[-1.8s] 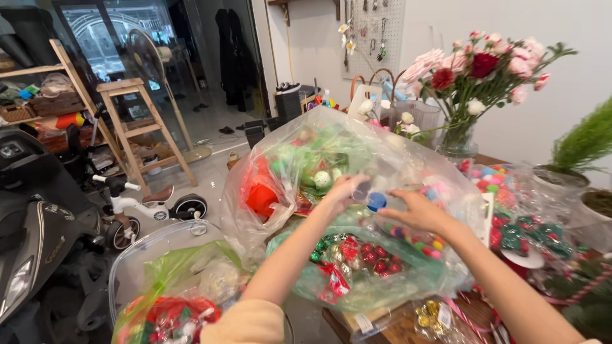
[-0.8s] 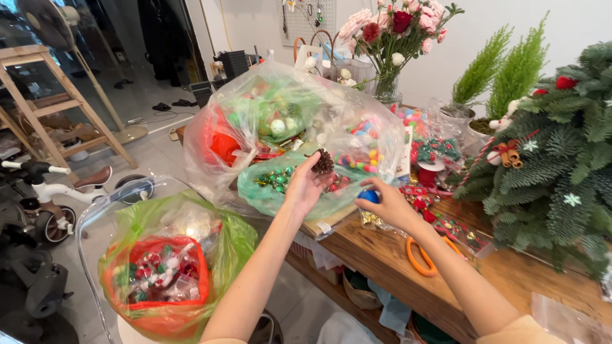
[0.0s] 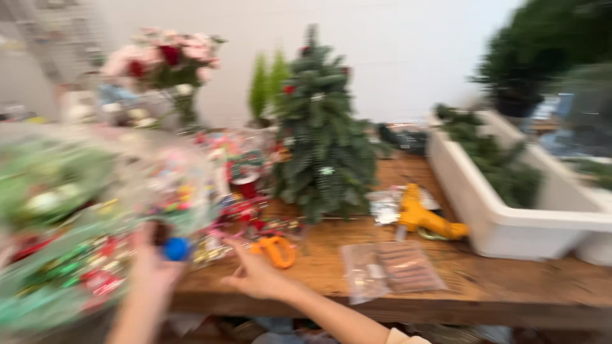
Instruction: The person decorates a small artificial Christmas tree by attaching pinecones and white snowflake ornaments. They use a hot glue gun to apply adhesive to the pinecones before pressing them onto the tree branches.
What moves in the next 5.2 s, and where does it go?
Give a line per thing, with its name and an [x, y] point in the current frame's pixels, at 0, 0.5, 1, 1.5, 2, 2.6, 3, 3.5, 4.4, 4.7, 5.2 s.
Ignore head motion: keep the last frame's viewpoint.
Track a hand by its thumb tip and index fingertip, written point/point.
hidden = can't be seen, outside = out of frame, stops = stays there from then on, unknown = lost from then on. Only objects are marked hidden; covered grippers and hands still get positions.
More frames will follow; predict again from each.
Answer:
brown pinecone: [159, 231] [254, 204] [370, 170] [390, 179] [379, 195] [357, 205] [310, 222] [304, 196] [311, 184] stops
blue ball ornament: [176, 249] hidden hidden hidden hidden hidden [103, 218] stops
left hand: [157, 216]/[157, 219] [224, 158]/[220, 159] [381, 170]/[358, 162] [393, 184]/[382, 172] [386, 199]/[375, 191] [370, 221]/[366, 194] [318, 234]/[303, 211] [312, 205]/[298, 187] [319, 191]/[304, 178] stops
right hand: [222, 282]/[223, 241] [312, 225]/[308, 214] [369, 194]/[377, 150] [391, 193]/[389, 173] [393, 203]/[385, 199] [373, 213]/[366, 209] [352, 239]/[344, 231] [355, 237]/[347, 232] [332, 208]/[329, 215] [334, 207]/[329, 213] [340, 217]/[334, 213]

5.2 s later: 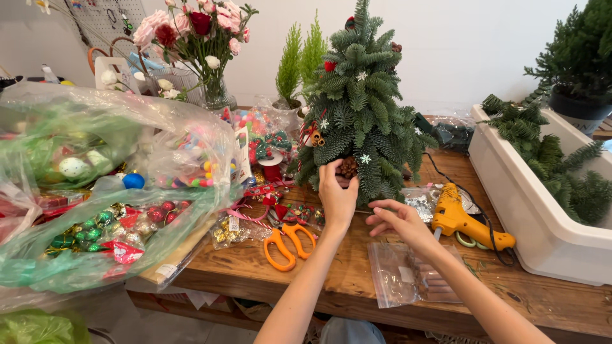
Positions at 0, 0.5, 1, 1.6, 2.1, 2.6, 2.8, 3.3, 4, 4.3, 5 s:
brown pinecone: [347, 168] [346, 167] [342, 167] [344, 175] [316, 203] [264, 216] [261, 223] [260, 233] [280, 238] [284, 239] [281, 233]
orange-handled scissors: [284, 241] [284, 241] [284, 241] [284, 241] [284, 241] [284, 241] [281, 244] [316, 247] [325, 251] [329, 251] [323, 258]
left hand: [354, 179]/[341, 163] [353, 176]/[340, 161] [351, 176]/[338, 160] [353, 183]/[342, 167] [314, 211]/[309, 206] [262, 225]/[257, 215] [257, 231]/[253, 220] [253, 232]/[253, 225] [281, 243]/[275, 226] [286, 244]/[281, 227] [297, 243]/[280, 223]
right hand: [375, 209]/[368, 205] [374, 216]/[367, 212] [368, 221]/[362, 217] [475, 228]/[469, 210] [470, 238]/[470, 221] [364, 255]/[353, 243] [286, 252]/[290, 233] [318, 258]/[312, 241] [311, 271]/[319, 247] [315, 267]/[321, 249] [317, 266]/[315, 262]

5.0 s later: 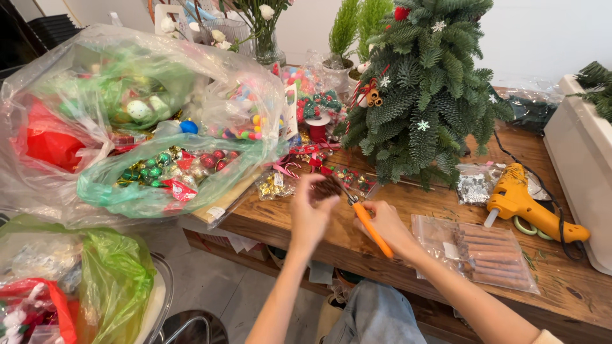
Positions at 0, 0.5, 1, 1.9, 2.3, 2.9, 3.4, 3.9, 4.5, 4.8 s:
brown pinecone: [325, 188] [339, 174] [389, 153] [403, 128] [407, 129] [403, 127] [402, 128] [404, 154] [497, 179] [485, 170]
yellow hot glue gun: [521, 201] [521, 201] [521, 201] [521, 201] [514, 194] [513, 191] [608, 186] [590, 193] [558, 196] [555, 202]
clear bag of white snowflakes: [531, 185] [531, 185] [531, 185] [531, 185] [531, 185] [531, 185] [561, 158] [536, 170] [529, 175] [517, 182]
left hand: [340, 200]/[325, 178] [350, 184]/[332, 161] [399, 166]/[383, 147] [411, 136]/[405, 119] [412, 137]/[405, 121] [408, 138]/[402, 119] [407, 139]/[401, 119] [416, 158]/[388, 139] [522, 155]/[505, 167] [511, 174]/[503, 187]
right hand: [357, 225]/[355, 222] [366, 217]/[366, 200] [426, 195]/[421, 161] [485, 192]/[476, 184] [531, 226]/[535, 197] [523, 215]/[535, 199] [562, 209]/[568, 209] [553, 221]/[568, 222] [540, 220]/[551, 207] [539, 219]/[546, 209]

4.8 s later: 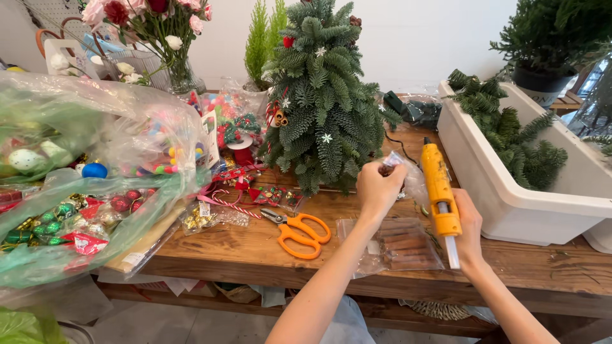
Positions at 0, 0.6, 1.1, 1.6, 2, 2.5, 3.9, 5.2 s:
brown pinecone: [386, 171] [187, 175] [222, 176] [286, 209] [302, 215] [306, 217] [305, 217] [305, 212]
yellow hot glue gun: [439, 190] [478, 184] [518, 189] [433, 244] [403, 228] [391, 224] [399, 228] [401, 228]
clear bag of white snowflakes: [408, 179] [237, 180] [239, 198] [228, 194] stops
left hand: [406, 172]/[402, 183] [218, 170]/[221, 175] [247, 172]/[236, 180] [274, 209]/[286, 199] [301, 225]/[298, 201] [304, 228]/[300, 203] [298, 227]/[298, 204] [295, 224]/[298, 201]
right hand: [434, 206]/[437, 197] [452, 210]/[453, 193] [488, 219]/[493, 205] [423, 256]/[426, 258] [407, 252]/[386, 236] [402, 246]/[389, 242] [408, 253]/[407, 251] [409, 254]/[403, 249]

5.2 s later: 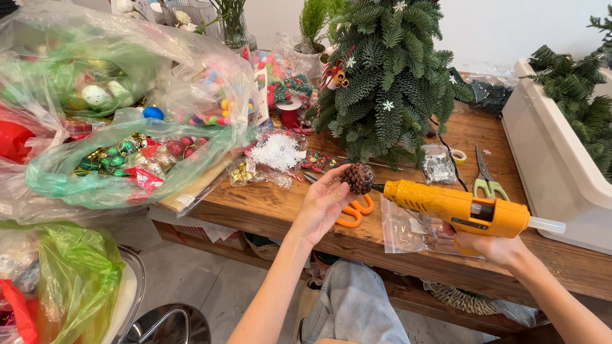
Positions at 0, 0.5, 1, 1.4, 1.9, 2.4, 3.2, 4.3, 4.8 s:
brown pinecone: [358, 178] [360, 178] [333, 164] [322, 160] [323, 160] [318, 143] [365, 125] [375, 107] [375, 105]
yellow hot glue gun: [457, 208] [460, 207] [488, 178] [491, 159] [472, 158] [479, 164] stops
left hand: [347, 187]/[351, 166] [348, 187]/[352, 167] [325, 176]/[335, 165] [311, 170]/[319, 167] [313, 171]/[313, 169] [305, 155]/[313, 152] [372, 130]/[355, 125] [380, 118]/[374, 100] [376, 117]/[371, 100]
right hand: [461, 237]/[454, 230] [463, 236]/[457, 226] [468, 199]/[478, 185] [481, 182]/[494, 179] [478, 178]/[488, 159] [370, 143]/[368, 115] [392, 150]/[394, 150] [389, 160]/[389, 162] [408, 195]/[405, 197]

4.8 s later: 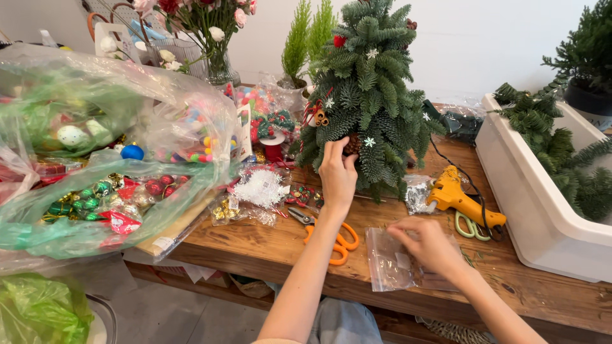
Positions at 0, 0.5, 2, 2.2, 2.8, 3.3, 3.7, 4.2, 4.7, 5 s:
right hand: [390, 233]/[387, 235] [471, 216]/[475, 213] [392, 224]/[388, 224] [391, 224]/[387, 224] [392, 224]/[387, 223] [391, 224]/[387, 223] [391, 225]/[387, 223] [391, 225]/[387, 223] [387, 231]/[386, 229] [387, 231]/[386, 229]

